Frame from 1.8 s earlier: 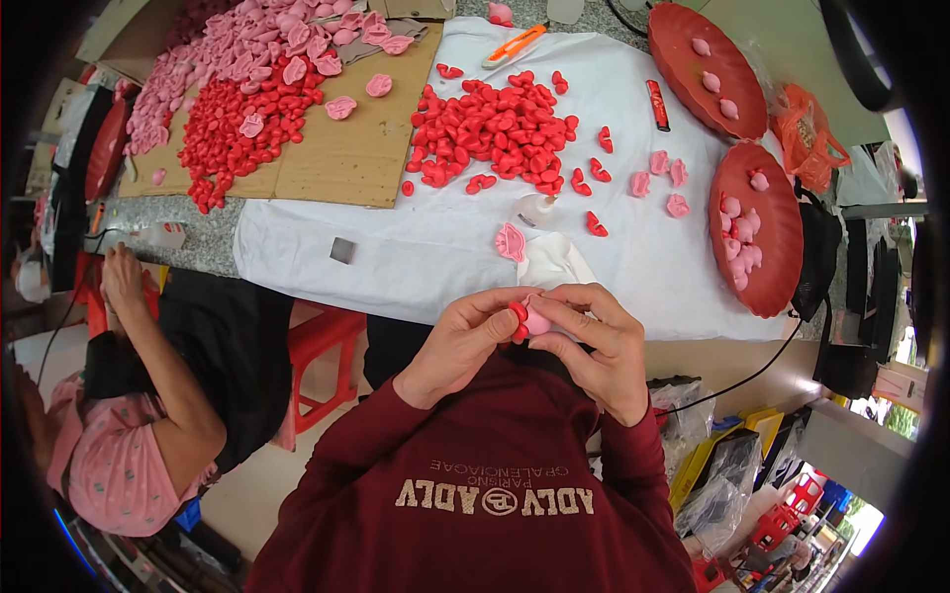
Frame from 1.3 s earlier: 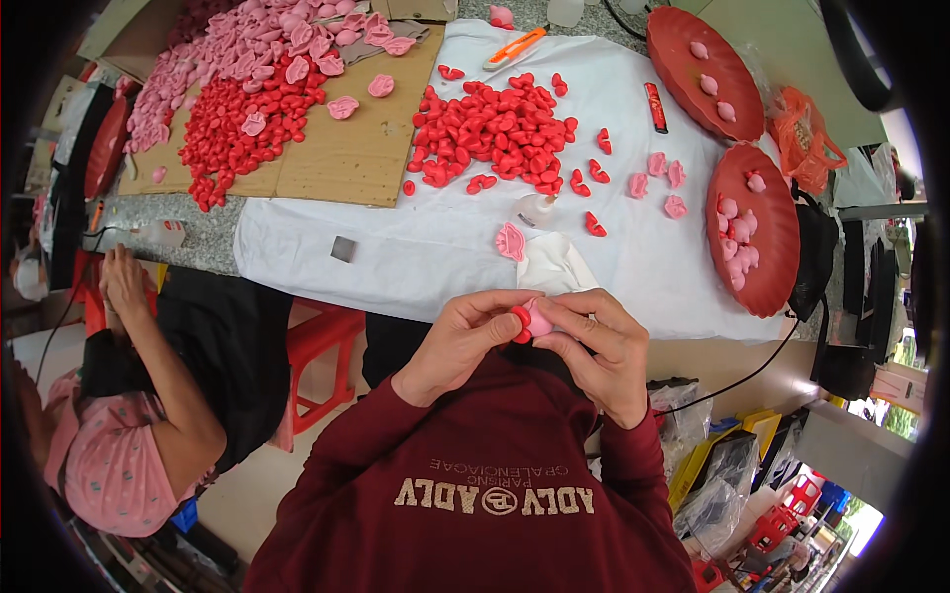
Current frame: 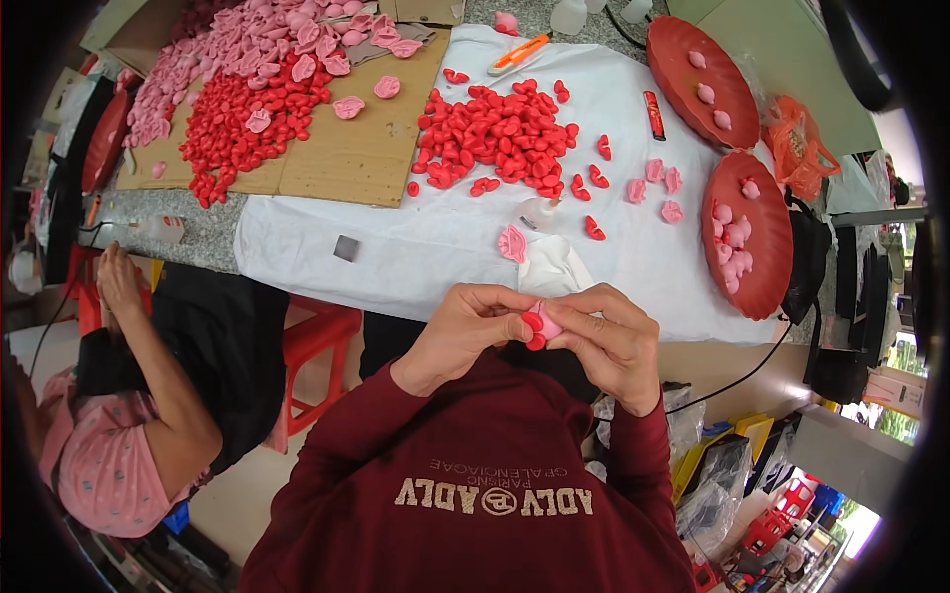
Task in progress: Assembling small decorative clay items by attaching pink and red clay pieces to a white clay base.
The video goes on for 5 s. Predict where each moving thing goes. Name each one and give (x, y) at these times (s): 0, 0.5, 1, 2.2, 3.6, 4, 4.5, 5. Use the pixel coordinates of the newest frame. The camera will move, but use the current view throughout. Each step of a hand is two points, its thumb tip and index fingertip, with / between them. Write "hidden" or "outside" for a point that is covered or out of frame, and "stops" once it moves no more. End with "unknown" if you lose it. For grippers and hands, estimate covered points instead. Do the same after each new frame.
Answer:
pink toy figure with red feet: (542, 325) (537, 324) (551, 320) (555, 315) (543, 305) (518, 285) (525, 276) (536, 285)
left hand: (530, 324)/(541, 304) (529, 323)/(539, 306) (543, 331)/(544, 293) (524, 310)/(519, 307) (532, 316)/(537, 289) (497, 294)/(528, 276) (504, 314)/(530, 288) (517, 293)/(520, 259)
right hand: (559, 338)/(556, 303) (558, 332)/(545, 300) (556, 326)/(552, 285) (545, 324)/(552, 289) (544, 318)/(555, 287) (513, 307)/(543, 275) (511, 299)/(541, 272) (539, 301)/(548, 274)

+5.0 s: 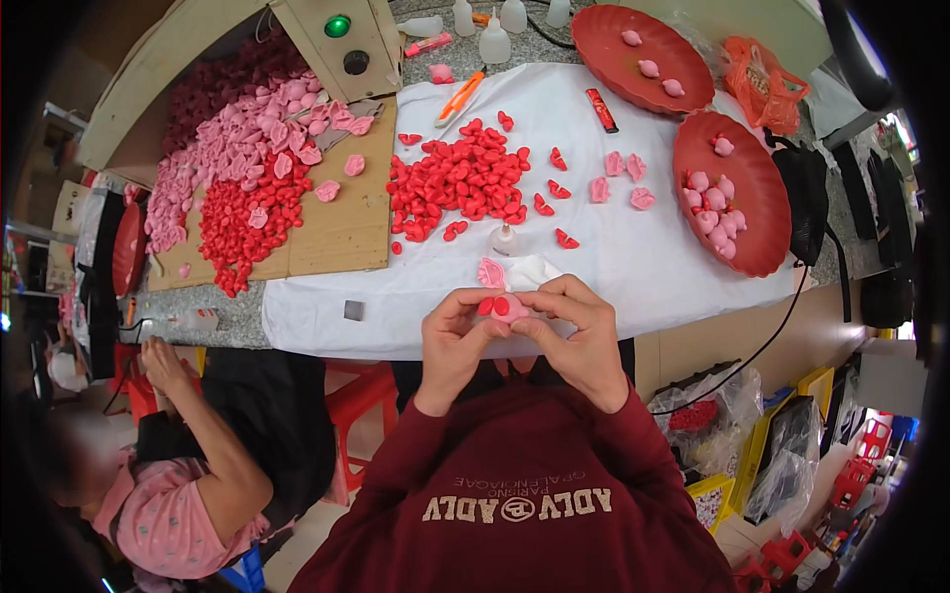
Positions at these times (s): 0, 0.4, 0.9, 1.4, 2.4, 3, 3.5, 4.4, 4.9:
pink toy figure with red feet: (503, 308) (531, 322) (535, 341) (533, 328) (530, 336) (722, 216) stops
pink toy body half: (490, 273) (490, 273) (490, 273) (490, 273) (490, 273) (490, 273) (490, 274) (479, 318) (497, 308)
red toy feet piece: (566, 239) (566, 239) (566, 239) (566, 239) (566, 239) (566, 239) (566, 239) (566, 239) (541, 293)
small translucent glue bottle: (505, 239) (505, 239) (505, 239) (505, 239) (505, 239) (505, 239) (546, 244) (501, 242) (501, 242)
left hand: (500, 319)/(498, 288) (537, 340)/(522, 305) (529, 353)/(531, 330) (534, 352)/(530, 314) (512, 340)/(517, 320) (508, 329)/(518, 315) (481, 282)/(471, 256) (472, 311)/(481, 300) (483, 306)/(496, 284)
right hand: (524, 321)/(524, 294) (537, 327)/(533, 305) (545, 341)/(538, 318) (542, 330)/(521, 305) (530, 351)/(534, 312) (667, 232)/(676, 209) (536, 258)/(542, 228) (590, 245)/(590, 223) (540, 309)/(538, 272)

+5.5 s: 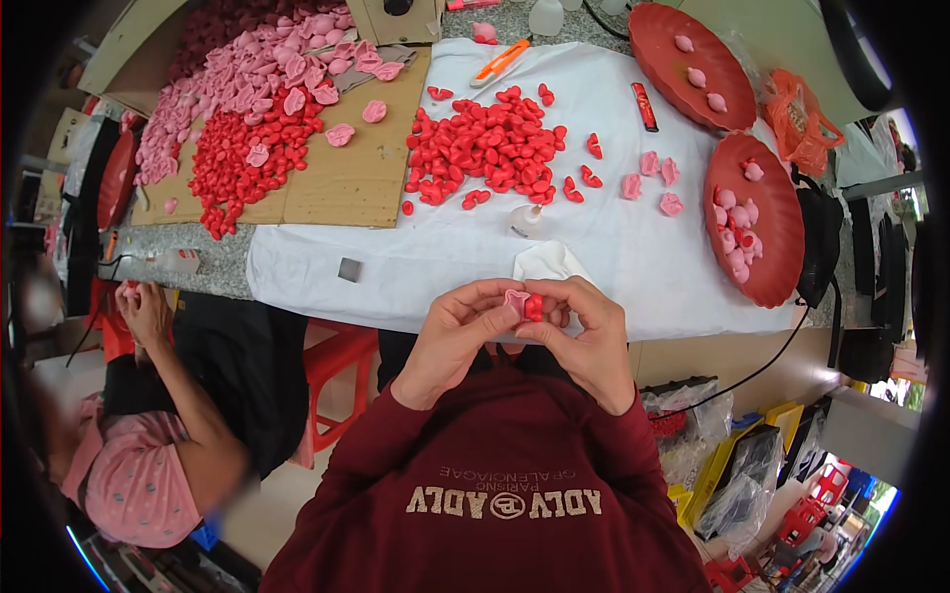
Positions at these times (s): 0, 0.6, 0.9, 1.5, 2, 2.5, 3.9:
pink toy body half: (517, 304) (511, 312) (522, 329) (525, 306) (522, 303) (511, 298) (514, 298)
red toy feet piece: (534, 307) (529, 316) (542, 331) (512, 314) (507, 301) (493, 304) (498, 307)
small translucent glue bottle: (527, 221) (527, 221) (527, 221) (527, 221) (527, 221) (531, 221) (604, 325)
left hand: (513, 306)/(523, 283) (524, 319)/(530, 288) (535, 334)/(537, 283) (530, 315)/(530, 272) (516, 314)/(524, 285) (490, 312)/(504, 273) (487, 303)/(509, 276)
right hand: (528, 331)/(533, 287) (524, 350)/(525, 300) (537, 346)/(537, 306) (547, 306)/(541, 294) (543, 299)/(537, 301) (550, 236)/(558, 207) (582, 329)/(580, 306)

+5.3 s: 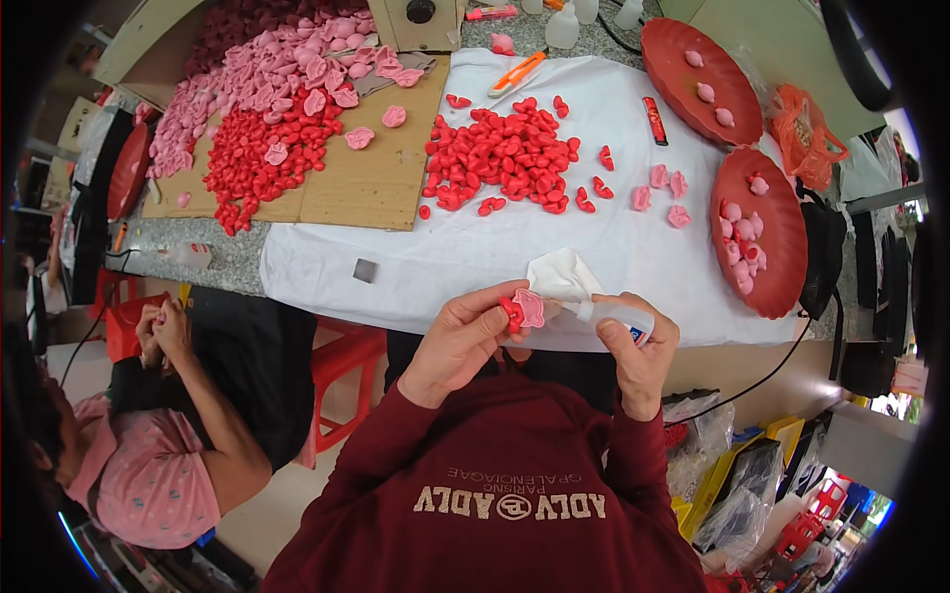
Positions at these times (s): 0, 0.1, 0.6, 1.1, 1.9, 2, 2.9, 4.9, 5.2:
pink toy body half: (528, 307) (527, 304) (514, 290) (504, 286) (509, 289) (509, 289) (512, 306) (532, 310) (534, 311)
red toy feet piece: (512, 314) (510, 313) (500, 303) (491, 299) (494, 303) (494, 303) (494, 314) (524, 323) (525, 327)
pink toy body half: (640, 197) (640, 197) (640, 197) (640, 197) (640, 197) (640, 197) (640, 197) (542, 323) (542, 324)
small translucent glue bottle: (620, 322) (620, 322) (617, 327) (620, 330) (607, 334) (612, 334) (564, 232) stops
left hand: (499, 311)/(524, 285) (497, 310)/(521, 282) (490, 302)/(501, 269) (478, 300)/(490, 265) (482, 302)/(494, 266) (480, 303)/(495, 267) (482, 307)/(509, 281) (515, 317)/(536, 297) (523, 321)/(538, 297)
right hand: (599, 322)/(600, 305) (598, 322)/(600, 303) (590, 327)/(600, 302) (596, 331)/(601, 305) (578, 343)/(590, 312) (581, 342)/(593, 311) (556, 248)/(569, 217) (552, 339)/(546, 303) (551, 340)/(545, 304)

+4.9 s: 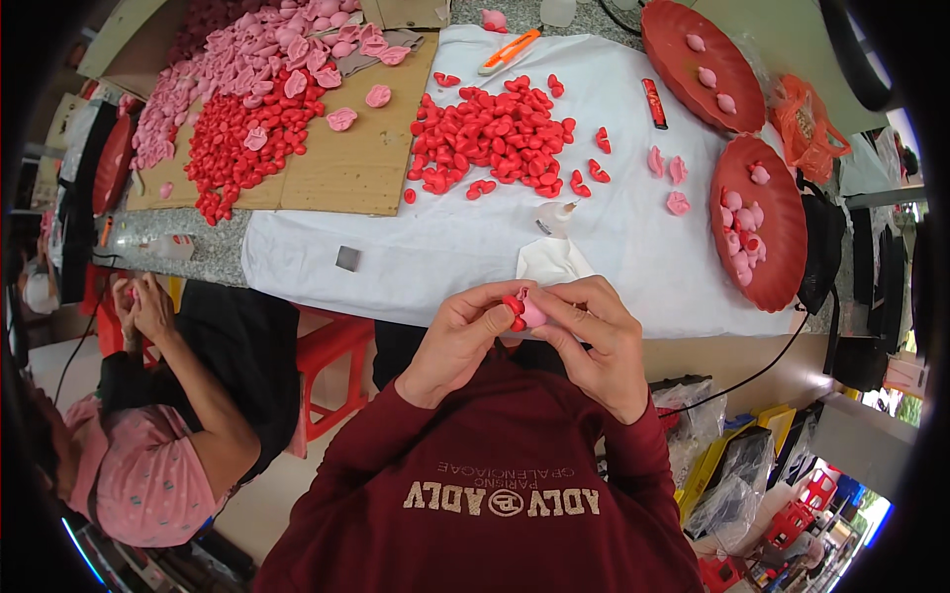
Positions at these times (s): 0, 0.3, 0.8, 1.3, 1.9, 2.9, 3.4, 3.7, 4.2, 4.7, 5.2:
pink toy body half: (524, 299) (526, 301) (528, 306) (529, 313) (538, 323) (546, 315) hidden hidden hidden hidden (526, 314)
red toy feet piece: (515, 313) (517, 317) (521, 322) (532, 331) (548, 335) (548, 325) (543, 326) (541, 326) (537, 319) (535, 319) (543, 321)
left hand: (506, 306)/(528, 286) (514, 311)/(531, 285) (518, 318)/(535, 292) (530, 329)/(531, 300) (534, 343)/(540, 306) (525, 322)/(539, 309) (521, 324)/(529, 321) (518, 323)/(528, 319) (524, 317)/(528, 309) (524, 317)/(524, 309) (526, 325)/(531, 303)
right hand: (545, 331)/(538, 294) (544, 331)/(538, 294) (548, 334)/(536, 300) (544, 336)/(538, 296) (558, 340)/(553, 309) (562, 335)/(559, 300) stops

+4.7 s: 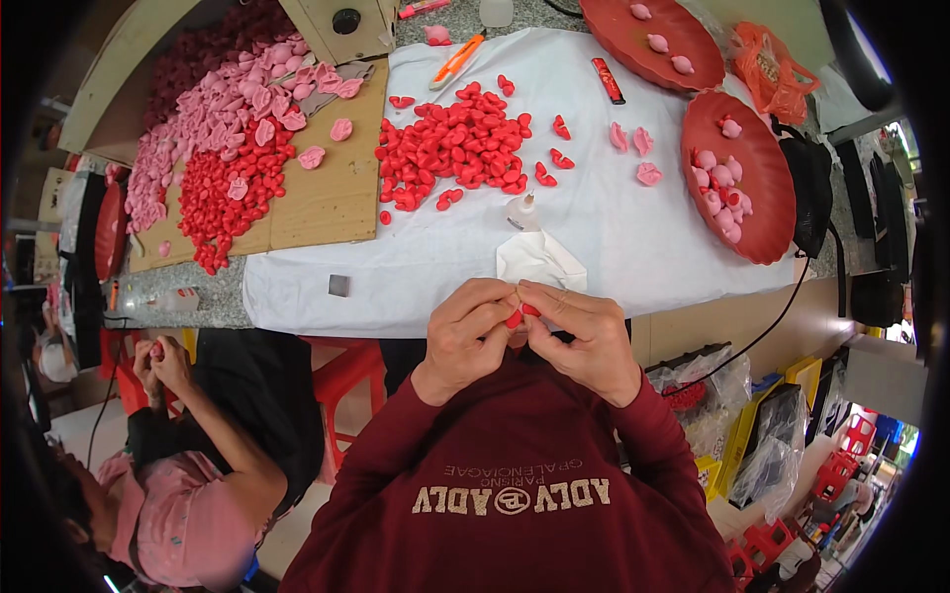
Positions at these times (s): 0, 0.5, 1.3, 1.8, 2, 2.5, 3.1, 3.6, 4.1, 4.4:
pink toy body half: hidden (510, 311) (500, 298) (516, 304) (512, 300) (524, 288) (521, 285) (523, 290) (681, 190) (729, 216)
red toy feet piece: (521, 314) (527, 315) (490, 308) (519, 322) (516, 317) (542, 291) (541, 291) (527, 304) (692, 200) (732, 228)
pink toy body half: hidden (518, 303) (503, 320) (525, 306) (522, 302) (523, 304) (520, 299) (530, 295) (687, 190) (735, 221)
left hand: (513, 315)/(510, 307) (515, 322)/(514, 300) (478, 320)/(485, 306) (506, 319)/(501, 311) (504, 317)/(499, 303) (529, 327)/(515, 288) (523, 313)/(517, 279) (516, 310)/(519, 277) (512, 306)/(516, 276) (485, 287)/(493, 271)
right hand: (536, 319)/(530, 288) (542, 320)/(534, 288) (529, 328)/(527, 305) (543, 306)/(539, 301) (542, 303)/(539, 297) (539, 306)/(526, 278) (542, 304)/(526, 279) (534, 316)/(541, 281) (684, 216)/(698, 192) (630, 213)/(642, 181)

